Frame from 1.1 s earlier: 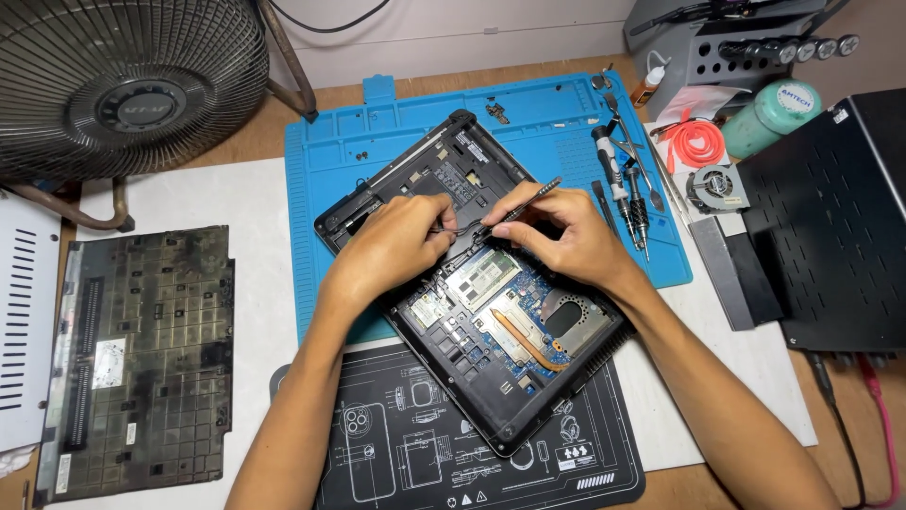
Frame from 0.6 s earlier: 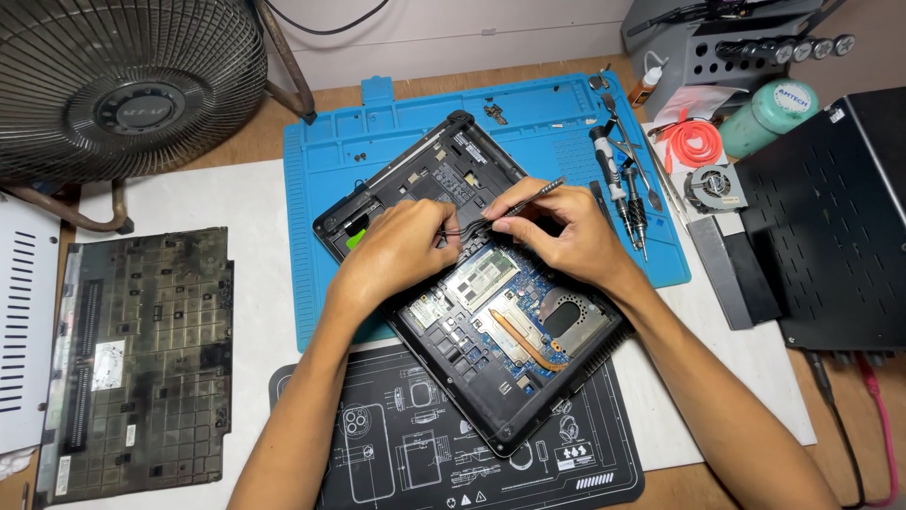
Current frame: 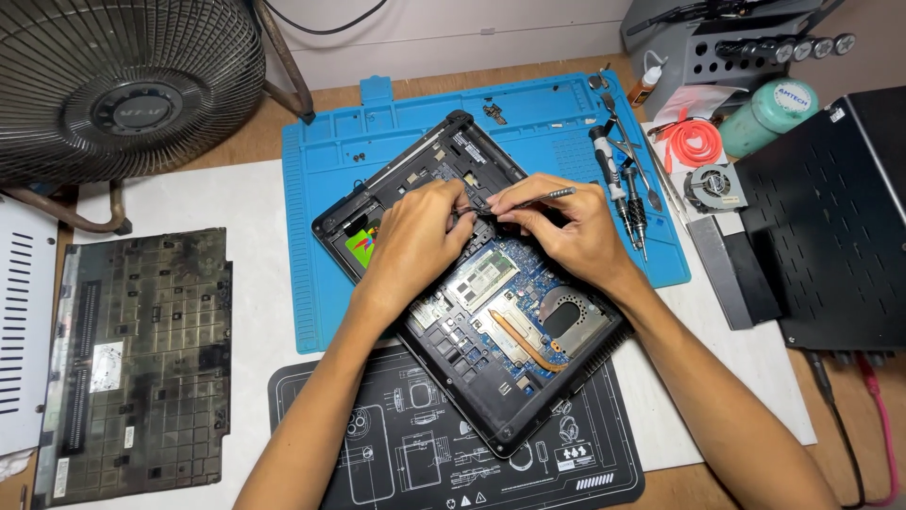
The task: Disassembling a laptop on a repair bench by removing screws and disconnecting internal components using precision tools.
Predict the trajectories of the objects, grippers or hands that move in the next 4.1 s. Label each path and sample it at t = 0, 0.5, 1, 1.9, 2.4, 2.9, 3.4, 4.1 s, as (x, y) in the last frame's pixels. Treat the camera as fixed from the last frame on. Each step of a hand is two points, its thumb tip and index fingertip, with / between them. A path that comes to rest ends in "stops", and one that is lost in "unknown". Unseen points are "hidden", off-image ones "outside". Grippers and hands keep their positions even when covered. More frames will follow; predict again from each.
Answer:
metal precision tweezers: (531, 201) (557, 165) (553, 166) (541, 173) (548, 164) (552, 164) (558, 154) (554, 179)
thin red and black laptop cable: (476, 210) (486, 217) (498, 215) (500, 215) stops
left hand: (470, 219)/(457, 225) (469, 232)/(461, 233) (487, 227)/(480, 229) (484, 214)/(479, 224) (490, 208)/(484, 218) (496, 211)/(491, 215) (498, 209)/(502, 200) (503, 184)/(481, 156)
right hand: (499, 207)/(494, 213) (531, 174)/(524, 167) (528, 178)/(522, 168) (516, 187)/(509, 178) (522, 180)/(514, 170) (527, 178)/(519, 164) (549, 159)/(524, 147) (520, 196)/(520, 188)

